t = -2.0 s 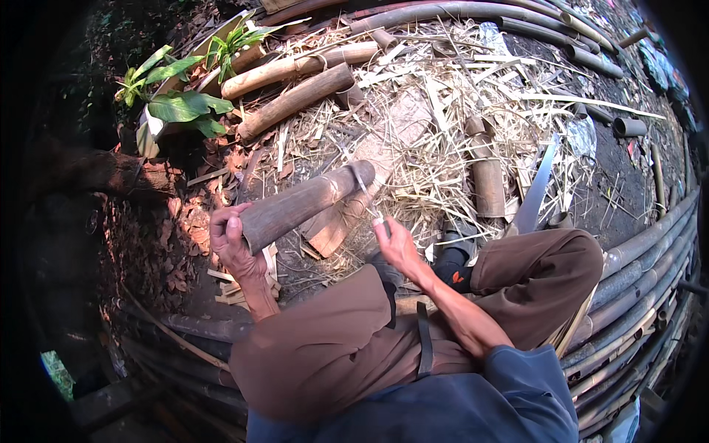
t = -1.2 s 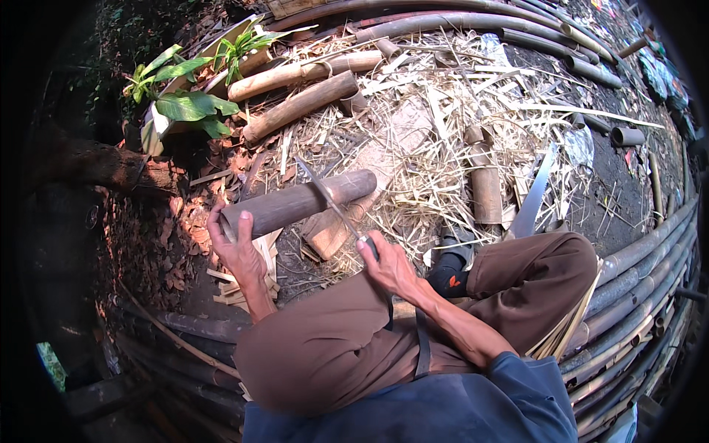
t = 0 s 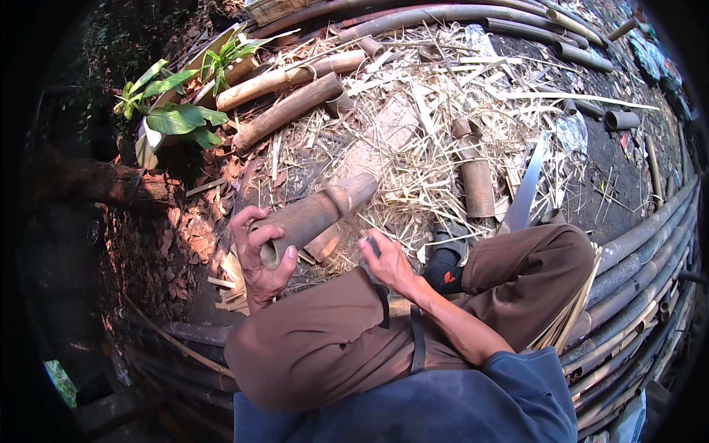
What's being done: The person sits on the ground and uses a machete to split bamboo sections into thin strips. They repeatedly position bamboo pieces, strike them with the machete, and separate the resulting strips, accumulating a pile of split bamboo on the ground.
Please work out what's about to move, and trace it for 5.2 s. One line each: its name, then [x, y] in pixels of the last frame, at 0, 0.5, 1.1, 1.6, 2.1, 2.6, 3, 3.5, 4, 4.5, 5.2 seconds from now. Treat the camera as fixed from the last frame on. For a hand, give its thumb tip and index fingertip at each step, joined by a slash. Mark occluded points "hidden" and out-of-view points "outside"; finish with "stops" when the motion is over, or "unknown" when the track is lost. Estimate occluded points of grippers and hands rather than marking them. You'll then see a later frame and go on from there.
machete: [345, 213] [317, 195] [335, 198] [315, 201] [326, 205] [350, 200] [347, 197] [348, 195] [343, 193] [374, 186] [394, 186]
dark bamboo section: [316, 215] [304, 199] [308, 198] [308, 198] [317, 207] [326, 210] [311, 199] [311, 200] [318, 200] [293, 192] [289, 182]
left hand: [290, 249]/[273, 227] [278, 221]/[240, 198] [274, 220]/[243, 198] [272, 211]/[244, 202] [290, 226]/[269, 210] [302, 245]/[290, 222] [270, 206]/[233, 193] [287, 222]/[245, 198] [284, 236]/[249, 194] [243, 206]/[230, 195] [256, 178]/[240, 180]
right hand: [367, 234]/[373, 240] [351, 227]/[357, 231] [352, 231]/[359, 232] [351, 234]/[357, 235] [359, 237]/[366, 239] [370, 233]/[376, 238] [363, 231]/[370, 235] [371, 226]/[378, 229] [377, 226]/[384, 228] [388, 216]/[396, 223] [402, 213]/[403, 226]

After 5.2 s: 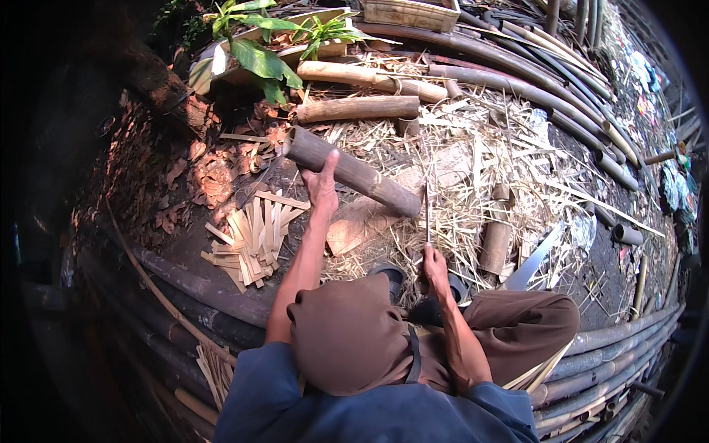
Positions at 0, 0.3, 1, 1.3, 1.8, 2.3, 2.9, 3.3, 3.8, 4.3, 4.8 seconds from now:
machete: [428, 219] [425, 218] [433, 189] [450, 132] [426, 122] [416, 122] [438, 145] [438, 141] [455, 159] [426, 166] [419, 173]
dark bamboo section: [352, 173] [347, 155] [380, 141] [402, 146] [402, 152] [403, 155] [421, 170] [420, 176] [433, 164] [410, 144] [404, 145]
left hand: [330, 154]/[303, 148] [335, 140]/[309, 126] [400, 153]/[380, 124] [416, 168]/[401, 133] [416, 177]/[404, 135] [415, 180]/[408, 141] [426, 196]/[424, 158] [398, 164]/[399, 124] [478, 65]/[487, 32] [412, 65]/[422, 43] [417, 75]/[424, 57]
right hand: [426, 245]/[420, 256] [416, 250]/[418, 247] [433, 229]/[433, 227] [458, 198]/[454, 186] [437, 184]/[433, 174] [432, 190]/[435, 176] [464, 214]/[461, 206] [464, 215]/[461, 210] [489, 205]/[480, 201] [446, 186]/[442, 179] [439, 193]/[437, 184]

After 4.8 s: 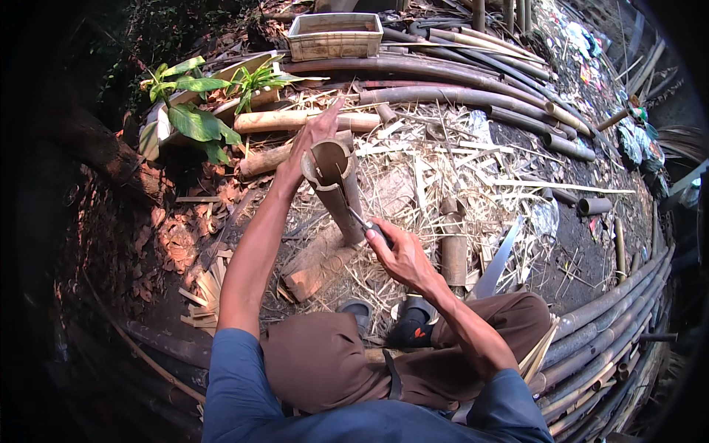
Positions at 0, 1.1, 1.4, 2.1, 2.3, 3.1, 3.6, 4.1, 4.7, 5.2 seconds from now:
machete: [354, 214] [268, 213] [283, 222] [330, 191] [345, 200] [334, 209] [327, 218] [319, 234] [336, 230] [379, 209]
dark bamboo section: [336, 190] [273, 221] [274, 235] [336, 177] [351, 188] [332, 201] [327, 206] [302, 230] [302, 204] [290, 193]
thick wooden club: [275, 157] [302, 145] [299, 156] [473, 55] [539, 43] [400, 150] [541, 131] [412, 170] [289, 159] [289, 159]
split bamboo half: hidden hidden hidden hidden hidden hidden hidden hidden [363, 200] [425, 197]
left hand: [341, 114]/[345, 93] [277, 268]/[265, 263] [290, 282]/[271, 272] [323, 229]/[314, 230] [335, 237]/[324, 232] [312, 253]/[300, 241] [308, 256]/[296, 242] [328, 257]/[314, 251] [340, 244]/[306, 232] [382, 224]/[350, 209]
right hand: [376, 230]/[375, 219] [335, 154]/[335, 138] [329, 153]/[318, 134] [465, 104]/[501, 57] [531, 27]/[560, 7] [425, 219]/[461, 156] [491, 166]/[534, 116] [423, 234]/[447, 189] [379, 190]/[387, 173] [415, 210]/[414, 209]

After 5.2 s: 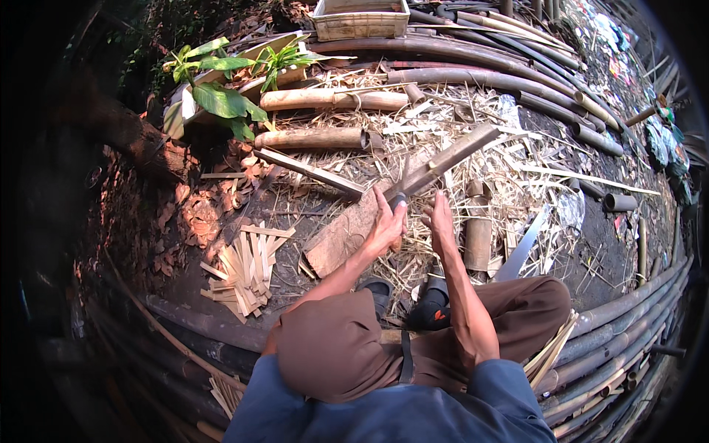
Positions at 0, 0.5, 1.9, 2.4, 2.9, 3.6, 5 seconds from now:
machete: [400, 190] [430, 231] [380, 245] [365, 242] [368, 237] [394, 242] [401, 187]
dark bamboo section: [310, 173] [292, 198] [317, 183] [323, 186] [319, 179] [329, 172] [352, 193]
left hand: [403, 205]/[371, 191] [351, 214]/[339, 210] [298, 173]/[278, 144] [294, 157]/[291, 144] [340, 168]/[302, 143] [333, 152]/[302, 132] [352, 188]/[347, 174]
right hand: [437, 193]/[436, 193] [421, 260]/[425, 264] [388, 281]/[396, 277] [380, 277]/[385, 277] [381, 272]/[385, 279] [408, 277]/[405, 286] [417, 250]/[417, 234]

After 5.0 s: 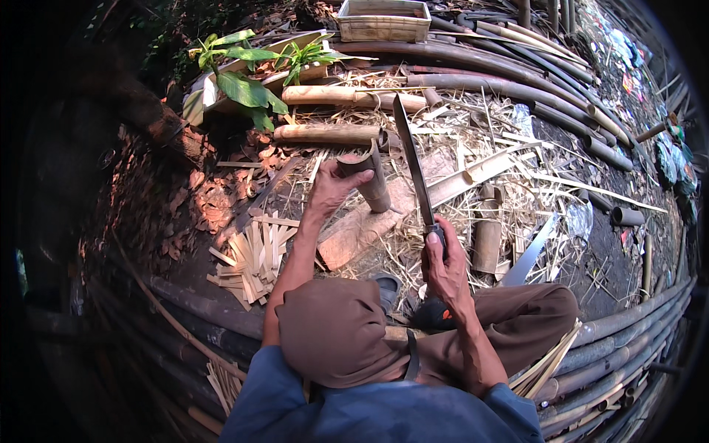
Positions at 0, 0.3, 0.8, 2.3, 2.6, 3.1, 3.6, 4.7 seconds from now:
machete: [418, 175] [387, 154] [387, 143] [394, 189] [408, 189] [400, 224] [457, 237] [420, 210]
dark bamboo section: [369, 179] [379, 184] [380, 174] [379, 152] [391, 164] [341, 136] [371, 171] [371, 171]
narrow bamboo strip: hidden hidden hidden [395, 139] [434, 158] [434, 158] [448, 183] [373, 162]
left hand: [370, 174]/[365, 161] [380, 188]/[375, 174] [352, 179]/[346, 156] [381, 132]/[368, 106] [411, 126]/[394, 124] [358, 92]/[335, 77] [408, 219]/[411, 211] [365, 148]/[363, 144]
right hand: [430, 235]/[430, 221] [413, 211]/[409, 199] [414, 197]/[415, 182] [395, 214]/[403, 214] [433, 207]/[436, 200] [408, 257]/[415, 251] [438, 277]/[442, 274] [421, 255]/[425, 251]

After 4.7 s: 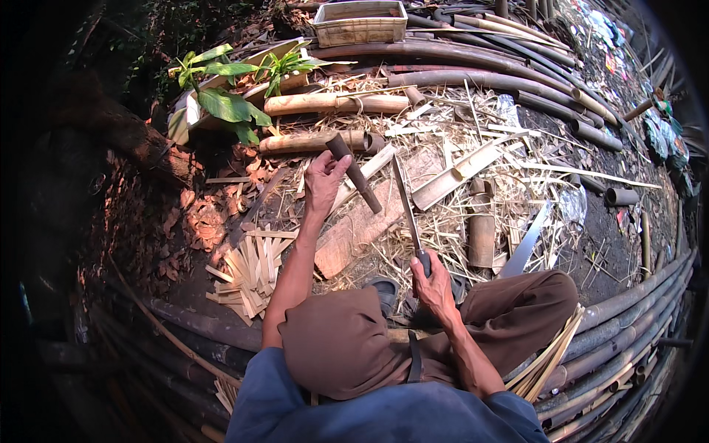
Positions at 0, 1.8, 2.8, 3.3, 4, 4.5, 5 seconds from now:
machete: [410, 216] [368, 202] [329, 204] [381, 226] [393, 214] [378, 165] [381, 173]
narrow bamboo strip: [356, 175] [358, 199] [388, 196] [381, 191] [357, 171] [367, 187] [377, 192]
left hand: [348, 158]/[346, 155] [368, 121]/[371, 107] [323, 206]/[319, 204] [314, 189]/[317, 180] [317, 142]/[311, 138] [376, 184]/[373, 179] [378, 193]/[375, 182]
right hand: [414, 261]/[419, 256] [383, 234]/[385, 223] [355, 246]/[363, 247] [389, 259]/[396, 265] [400, 244]/[400, 254] [406, 224]/[401, 219] [403, 227]/[392, 232]

